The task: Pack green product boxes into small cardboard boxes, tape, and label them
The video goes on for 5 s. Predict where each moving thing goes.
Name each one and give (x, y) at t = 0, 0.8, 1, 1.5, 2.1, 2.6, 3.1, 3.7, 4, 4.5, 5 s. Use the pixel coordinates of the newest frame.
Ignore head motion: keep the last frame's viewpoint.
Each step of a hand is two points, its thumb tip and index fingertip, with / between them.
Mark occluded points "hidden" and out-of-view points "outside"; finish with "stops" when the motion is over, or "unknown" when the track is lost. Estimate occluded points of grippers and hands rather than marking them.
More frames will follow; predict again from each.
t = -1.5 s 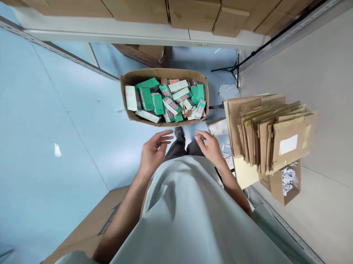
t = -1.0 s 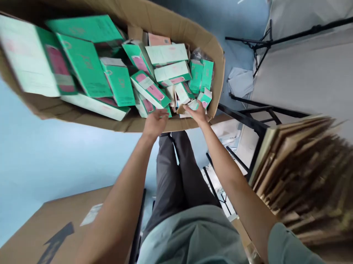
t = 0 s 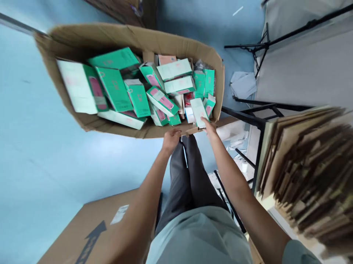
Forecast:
green and white product box: (199, 112) (273, 230) outside outside outside outside outside outside outside outside outside
left hand: (181, 131)/(181, 130) (241, 221)/(229, 195) outside/(291, 254) outside outside outside outside outside outside outside outside
right hand: (200, 117)/(202, 118) (275, 244)/(255, 223) outside outside outside outside outside outside outside outside outside

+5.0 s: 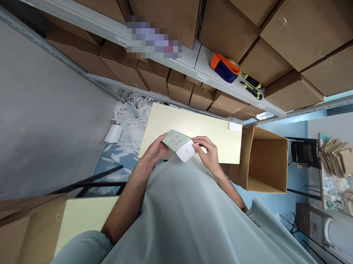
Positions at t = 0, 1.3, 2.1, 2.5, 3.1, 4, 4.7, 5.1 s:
green and white product box: (179, 145) (187, 145) (193, 144) (202, 143) (205, 142) (192, 141) stops
left hand: (167, 134)/(172, 133) (174, 142)/(175, 136) (178, 141)/(179, 136) unknown
right hand: (193, 144)/(190, 144) (208, 145)/(207, 146) (213, 155)/(211, 147) (206, 163)/(197, 146) (199, 162)/(197, 146) (185, 157)/(192, 135) (184, 157)/(192, 134) (187, 153)/(190, 136)

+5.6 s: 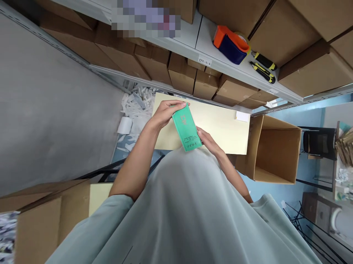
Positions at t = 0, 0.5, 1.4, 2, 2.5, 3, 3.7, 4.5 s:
left hand: (189, 104)/(188, 107) (184, 104)/(184, 107) (182, 107)/(177, 104) (184, 110)/(179, 105) (184, 107)/(178, 103) (184, 115)/(180, 106) (188, 114)/(181, 99) (188, 112)/(184, 105)
right hand: (195, 132)/(188, 128) (195, 142)/(190, 132) (189, 139)/(196, 123) (189, 143)/(194, 124) (183, 139)/(201, 116) (190, 139)/(197, 121) (185, 137)/(202, 116) (185, 139)/(201, 117)

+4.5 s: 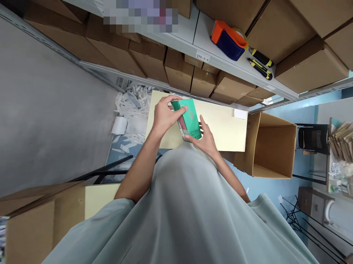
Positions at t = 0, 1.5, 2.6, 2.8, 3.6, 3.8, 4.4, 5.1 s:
green and white product box: (187, 120) (179, 119) (159, 111) (159, 110) (162, 108) stops
left hand: (187, 108)/(183, 101) (163, 106)/(176, 112) (139, 121)/(148, 123) (142, 120)/(150, 121) (91, 197)/(104, 183) (100, 249)/(111, 229) outside outside
right hand: (184, 136)/(200, 114) (173, 127)/(174, 120) (153, 95)/(161, 95) (146, 96)/(158, 95) (123, 177)/(124, 146) (114, 223)/(106, 190) outside outside

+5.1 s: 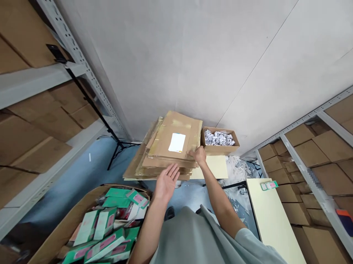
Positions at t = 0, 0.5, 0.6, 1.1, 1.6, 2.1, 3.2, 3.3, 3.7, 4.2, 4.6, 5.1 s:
small cardboard box with white label: (176, 138) (178, 147) (183, 150) (239, 157) (295, 205) (298, 220) (302, 216) (302, 217) (307, 218) (311, 219) (311, 219) (313, 217)
left hand: (168, 168)/(173, 163) (175, 168)/(175, 167) (180, 168)/(178, 166) (238, 164)/(232, 160) (285, 193)/(280, 187) (289, 204)/(291, 201) (288, 200)/(285, 200) (288, 201)/(285, 200) (287, 203)/(285, 202) (290, 212)/(290, 205) (291, 207)/(288, 206) (292, 207)/(290, 206)
right hand: (188, 151)/(196, 149) (196, 157)/(198, 155) (201, 160)/(204, 159) (259, 184)/(259, 183) (308, 231)/(306, 229) (295, 245)/(296, 249) (306, 240)/(301, 239) (305, 238)/(304, 239) (314, 233)/(313, 235) (314, 236)/(309, 235) (311, 236)/(308, 240) (310, 236)/(307, 236)

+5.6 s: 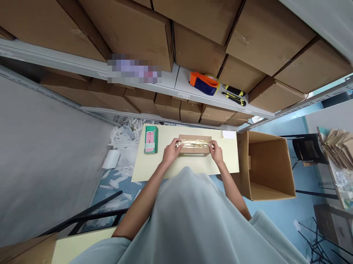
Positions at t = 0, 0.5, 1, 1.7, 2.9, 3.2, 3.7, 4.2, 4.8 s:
small cardboard box with white label: (195, 145) (194, 149) (192, 149) (185, 150) stops
orange and blue tape dispenser: (204, 83) (204, 83) (204, 83) (201, 82) (196, 146) (203, 150) (211, 153) (208, 156) (200, 165)
left hand: (182, 145)/(181, 143) (181, 149)/(180, 147) (180, 142)/(180, 140) (193, 103)/(195, 100) (178, 152)/(178, 140) (188, 163)/(190, 154) (192, 170)/(200, 168) (192, 170)/(192, 168) (176, 161)/(176, 164)
right hand: (210, 145)/(209, 143) (209, 150)/(208, 148) (206, 138)/(207, 139) (203, 91)/(204, 84) (193, 159)/(194, 152) (204, 158)/(203, 156) (210, 159)/(209, 158) (211, 162)/(208, 162) (204, 173)/(211, 169)

